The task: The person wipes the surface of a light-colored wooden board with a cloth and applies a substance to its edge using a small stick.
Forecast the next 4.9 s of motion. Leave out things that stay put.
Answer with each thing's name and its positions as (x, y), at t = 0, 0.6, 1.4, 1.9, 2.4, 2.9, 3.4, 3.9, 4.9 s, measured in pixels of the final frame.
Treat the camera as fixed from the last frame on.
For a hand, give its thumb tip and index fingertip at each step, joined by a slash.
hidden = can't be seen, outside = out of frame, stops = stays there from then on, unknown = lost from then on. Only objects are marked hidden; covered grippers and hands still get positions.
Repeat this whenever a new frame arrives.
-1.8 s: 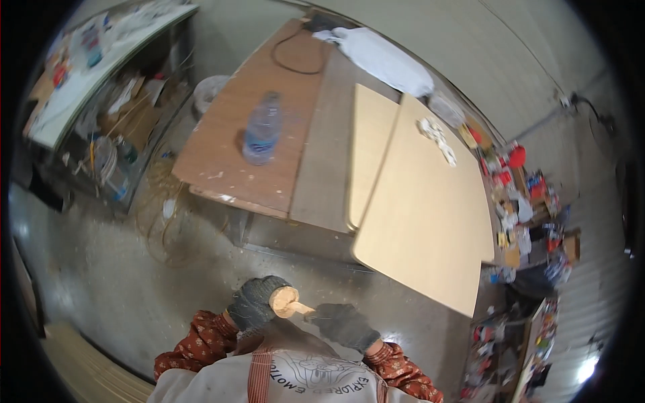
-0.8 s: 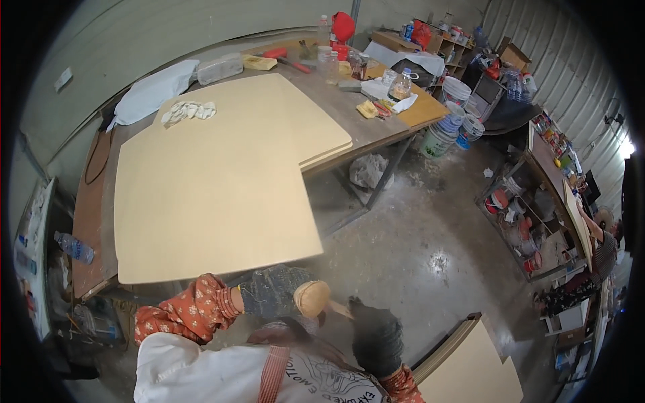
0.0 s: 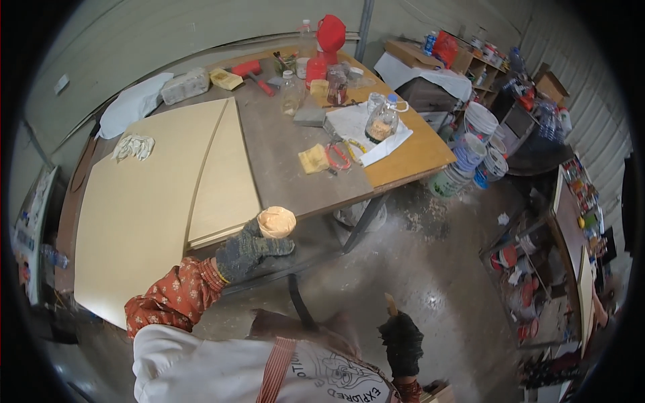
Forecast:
small cup of peach putty: (276, 224) (338, 116) (350, 105) (354, 100) (354, 100) (354, 100) (354, 100) (354, 100) hidden
small flat applicator stick: (391, 304) (424, 222) (420, 158) (422, 139) (420, 144) (421, 137) (426, 128) (358, 120) (125, 144)
clear plastic cover: hidden (294, 86) (294, 86) (293, 82) (302, 70) (350, 101) (338, 96) (338, 96) hidden
left hand: (285, 245)/(287, 220) (336, 140)/(323, 118) (350, 123)/(342, 110) (299, 92)/(282, 76) (313, 86)/(300, 64) (348, 117)/(342, 91) (345, 125)/(340, 102) (346, 205)/(336, 204) (332, 368)/(336, 371)
right hand: (388, 326)/(389, 322) (429, 238)/(426, 239) (430, 169)/(426, 166) (434, 144)/(427, 148) (433, 156)/(430, 149) (430, 150)/(426, 145) (431, 135)/(423, 137) (351, 125)/(348, 118) (133, 175)/(129, 177)

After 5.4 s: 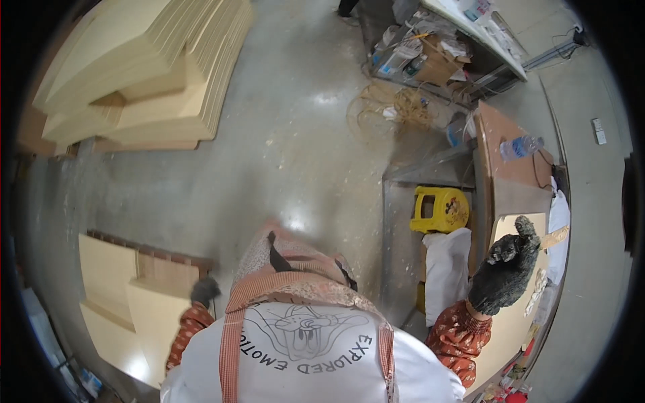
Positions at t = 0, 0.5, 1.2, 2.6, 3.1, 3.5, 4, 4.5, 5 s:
small flat applicator stick: (554, 238) (533, 135) (507, 132) (546, 162) hidden hidden hidden (547, 155) (543, 147)
yellow sanding block: hidden hidden hidden (465, 120) (465, 120) (465, 120) (462, 118) (475, 90) (465, 60)
left hand: (214, 290)/(211, 289) (231, 188)/(228, 186) (298, 96)/(297, 96) (428, 11)/(427, 8) (476, 75)/(481, 76) (469, 106)/(469, 108) (461, 119)/(463, 119) (475, 97)/(478, 97) (475, 54)/(479, 51)
right hand: (526, 244)/(519, 222) (514, 133)/(512, 126) (492, 131)/(491, 129) (531, 156)/(532, 159) (538, 157)/(535, 159) (532, 169)/(528, 179) (541, 167)/(537, 170) (533, 147)/(535, 149) (535, 140)/(533, 140)

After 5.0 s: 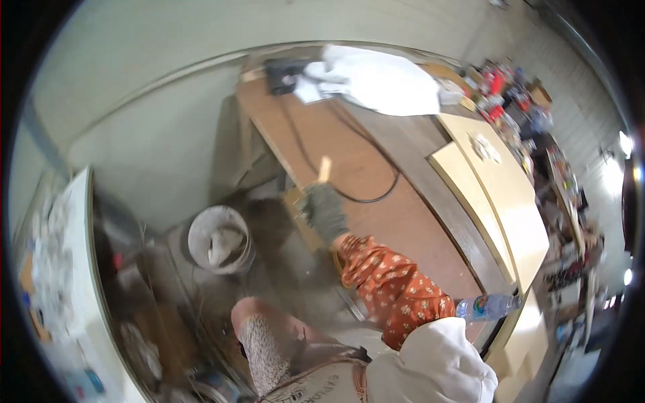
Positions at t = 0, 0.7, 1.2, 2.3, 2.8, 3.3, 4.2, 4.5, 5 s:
small flat applicator stick: (324, 169) (417, 314) outside (539, 346) (554, 313) (562, 269) (550, 205) (550, 206) (551, 212)
yellow sanding block: (172, 336) outside outside (528, 308) (534, 258) (527, 278) (525, 254) (528, 252) (531, 249)
left hand: (184, 362)/(167, 354) outside outside (529, 317)/(533, 305) (537, 264)/(541, 257) (529, 278)/(528, 273) (529, 256)/(525, 255) (532, 256)/(528, 255) (535, 254)/(533, 252)
right hand: (315, 192)/(313, 197) (402, 326)/(392, 327) outside (536, 351)/(531, 350) (551, 317)/(546, 318) (558, 275)/(555, 274) (550, 212)/(546, 213) (550, 210)/(546, 210) (551, 220)/(547, 219)

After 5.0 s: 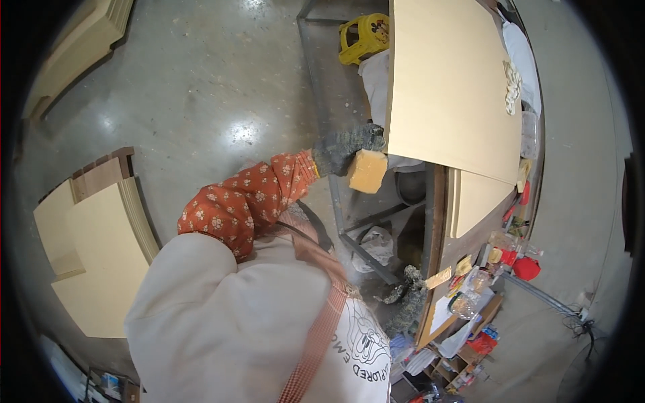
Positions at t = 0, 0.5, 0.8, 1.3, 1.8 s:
small flat applicator stick: (438, 278) (427, 230) (440, 261) (451, 310) (472, 298)
yellow sanding block: (368, 171) (352, 164) (339, 159) (314, 141) (291, 120)
left hand: (372, 144)/(381, 141) (360, 156)/(372, 140) (362, 161)/(368, 146) (341, 145)/(335, 140) (301, 100)/(316, 100)
right hand: (412, 284)/(412, 272) (415, 261)/(418, 249) (420, 275)/(419, 267) (444, 312)/(442, 307) (464, 305)/(465, 303)

